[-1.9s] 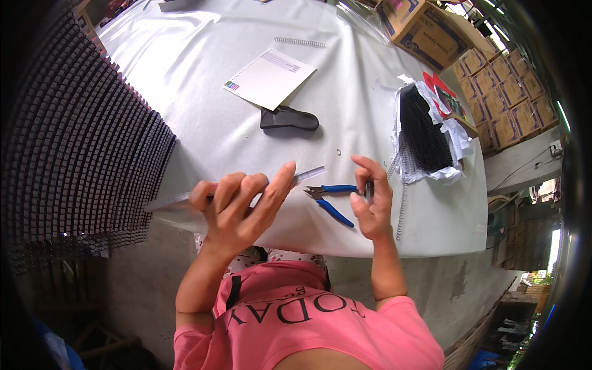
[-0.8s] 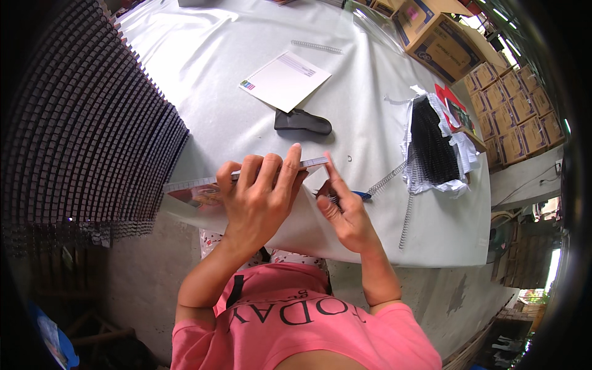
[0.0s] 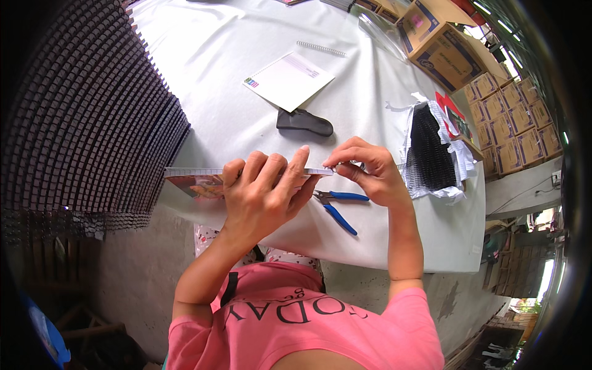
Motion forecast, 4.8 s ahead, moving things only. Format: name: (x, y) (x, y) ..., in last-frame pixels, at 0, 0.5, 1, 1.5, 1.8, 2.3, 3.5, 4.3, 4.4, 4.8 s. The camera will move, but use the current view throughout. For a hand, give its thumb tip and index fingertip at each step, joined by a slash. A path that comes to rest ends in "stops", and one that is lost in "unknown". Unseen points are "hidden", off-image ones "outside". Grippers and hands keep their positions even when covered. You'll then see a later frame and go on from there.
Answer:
notebook with colorful cartoon cover: (245, 181) (244, 179) (256, 191) (257, 193) (247, 200) (248, 215) (258, 191) (274, 195) (280, 200) (264, 191)
black spiral binding coil: (352, 167) (340, 170) (356, 179) (351, 185) (343, 220) (342, 244) (315, 209) (284, 180) (287, 185) (274, 164)
black rubber shoe sole: (304, 122) (304, 122) (304, 122) (304, 122) (304, 122) (403, 230) (288, 191) (227, 185) (233, 175) (257, 162)
left hand: (306, 180)/(305, 149) (308, 175)/(301, 144) (280, 189)/(282, 175) (290, 192)/(271, 173) (293, 219)/(269, 185) (287, 234)/(256, 221) (273, 190)/(225, 161) (266, 190)/(208, 155) (264, 192)/(212, 159) (222, 174)/(211, 175)
right hand: (338, 169)/(330, 161) (336, 179)/(328, 169) (338, 193)/(337, 168) (340, 193)/(334, 172) (339, 147)/(324, 132) (355, 207)/(351, 204) (298, 165)/(287, 154) (265, 181)/(248, 163) (265, 164)/(249, 156) (340, 194)/(350, 165)

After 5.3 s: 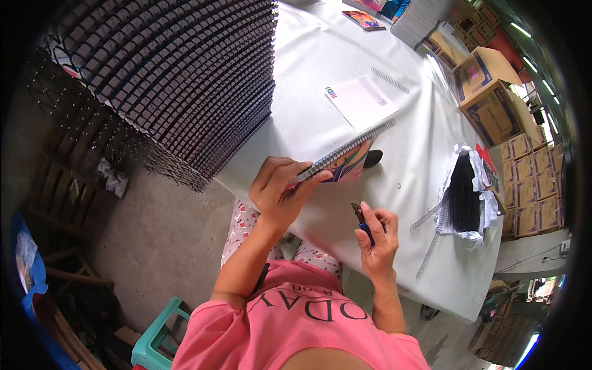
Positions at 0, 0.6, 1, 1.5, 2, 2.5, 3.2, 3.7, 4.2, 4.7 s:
notebook with colorful cartoon cover: (338, 164) (346, 161) (339, 161) (341, 160) (336, 168) (362, 190) (350, 259) hidden hidden hidden
black spiral binding coil: (347, 148) (348, 150) (343, 142) (338, 148) (346, 154) (384, 156) (431, 270) hidden hidden hidden
blue-handled wire cutters: (364, 224) (353, 210) (354, 209) (339, 203) (328, 219) (378, 228) stops
tall stack of spiral notebooks: (176, 79) (176, 79) (176, 79) (176, 79) (176, 79) (176, 79) (176, 79) (176, 79) (176, 79) (159, 12)
left hand: (318, 171)/(305, 167) (318, 181)/(313, 181) (313, 174)/(303, 162) (304, 185)/(302, 165) (299, 183)/(292, 168) (296, 197)/(288, 192) (405, 311)/(378, 330) unknown
right hand: (351, 234)/(360, 210) (343, 226)/(352, 194) (342, 222)/(352, 191) (331, 220)/(337, 187) (332, 230)/(325, 209) (415, 226)/(427, 186) (410, 269)/(407, 229) unknown

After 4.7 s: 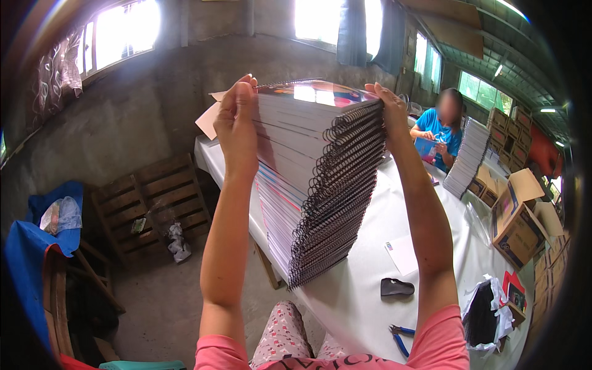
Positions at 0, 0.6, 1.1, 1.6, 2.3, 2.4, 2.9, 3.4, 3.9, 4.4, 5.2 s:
blue-handled wire cutters: (401, 336) (401, 336) (401, 336) (401, 336) (401, 336) (401, 336) (394, 337) (298, 312) (294, 296) stops
tall stack of spiral notebooks: (316, 180) (313, 180) (316, 185) (309, 204) (310, 229) (311, 228) (312, 244) stops
left hand: (240, 85)/(250, 81) (236, 90)/(251, 87) (236, 218)/(254, 211) (251, 233)/(276, 222) (254, 224)/(268, 219) (243, 230)/(260, 224) (282, 286)/(276, 278) (276, 282)/(277, 281) stops
right hand: (378, 85)/(365, 89) (374, 87)/(359, 95) (375, 242)/(370, 225) (346, 260)/(347, 249) (353, 279)/(357, 260) (370, 295)/(374, 271) (395, 341)/(408, 327) (304, 324)/(305, 303) (300, 307)/(303, 290) (297, 307)/(302, 292) (305, 301)/(307, 290)

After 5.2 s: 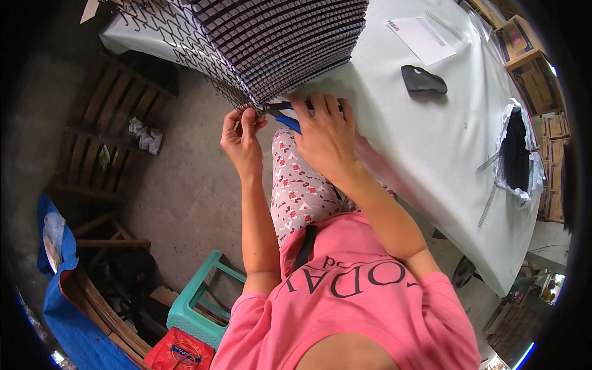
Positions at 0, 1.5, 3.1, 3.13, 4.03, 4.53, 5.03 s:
blue-handled wire cutters: (285, 114) (283, 113) (282, 107) (281, 107) (279, 105) (285, 101) (282, 105)
left hand: (248, 110)/(250, 109) (244, 101)/(248, 107) (222, 109)/(234, 98) (222, 107)/(235, 96) (243, 101)/(244, 97) (215, 106)/(227, 93) (234, 98)/(235, 90)
right hand: (302, 121)/(298, 102) (300, 120)/(295, 104) (296, 116)/(295, 94) (295, 117)/(294, 95) (296, 116)/(291, 97) (298, 113)/(297, 87) (299, 118)/(293, 97)

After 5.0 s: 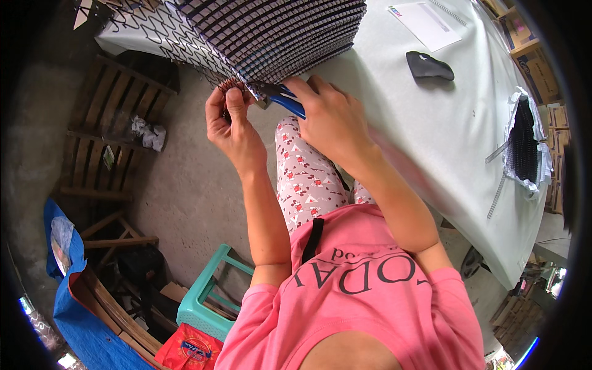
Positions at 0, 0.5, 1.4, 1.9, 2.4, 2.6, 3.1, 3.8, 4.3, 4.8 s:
blue-handled wire cutters: (281, 96) (277, 90) (275, 89) (268, 83) (269, 75) (272, 77) (291, 74) (272, 65) (272, 71) (265, 62)
bunch of black coil offcuts: (228, 106) (227, 109) (221, 111) (217, 114) (208, 116) (210, 115) (206, 116) (208, 113) (202, 111) (197, 110)
left hand: (231, 91)/(232, 82) (232, 93)/(233, 84) (225, 84)/(228, 77) (224, 87)/(223, 75) (222, 89)/(212, 74) (222, 90)/(214, 75) (221, 86)/(209, 72) (229, 92)/(214, 70) (216, 79)/(212, 67) (219, 78)/(206, 62)
right hand: (301, 109)/(293, 87) (296, 102)/(290, 79) (296, 102)/(289, 80) (289, 99)/(284, 73) (293, 92)/(289, 60) (286, 98)/(286, 67) (304, 93)/(297, 62) (297, 92)/(293, 58) (296, 91)/(288, 65) (288, 86)/(284, 52)

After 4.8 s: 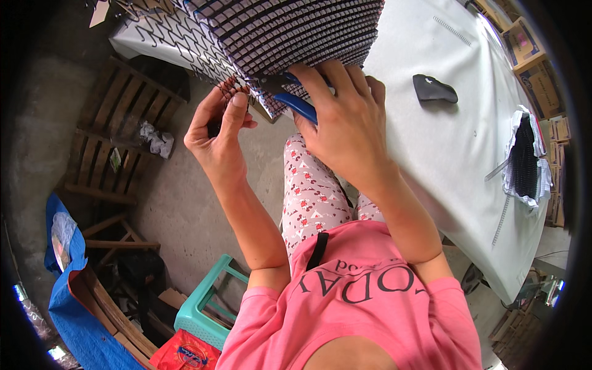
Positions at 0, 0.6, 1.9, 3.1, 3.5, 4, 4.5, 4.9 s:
blue-handled wire cutters: (290, 93) (288, 92) (388, 113) (464, 126) stops
bunch of black coil offcuts: (216, 125) (219, 122) (190, 146) (455, 161) (463, 160) (490, 136) (477, 131) (472, 115)
black spiral binding coil: (500, 220) (500, 220) (500, 220) hidden (498, 203) (504, 138) (472, 130) (472, 130)
bundle of black coils in white paper: (525, 159) (525, 159) (525, 159) (525, 159) (525, 159) (525, 159) (515, 166) (510, 130)
left hand: (238, 97)/(226, 80) (250, 90)/(233, 77) (180, 140)/(182, 128) (460, 153)/(459, 151) (468, 153)/(466, 151) (494, 127)/(491, 127) (483, 124)/(479, 125) (477, 109)/(475, 110)
right hand: (302, 108)/(300, 76) (308, 112)/(300, 82) (344, 130)/(351, 99) (495, 199)/(503, 190) (494, 210)/(498, 209) (509, 160)/(511, 156) (533, 181)/(530, 185) (507, 154)/(512, 155)

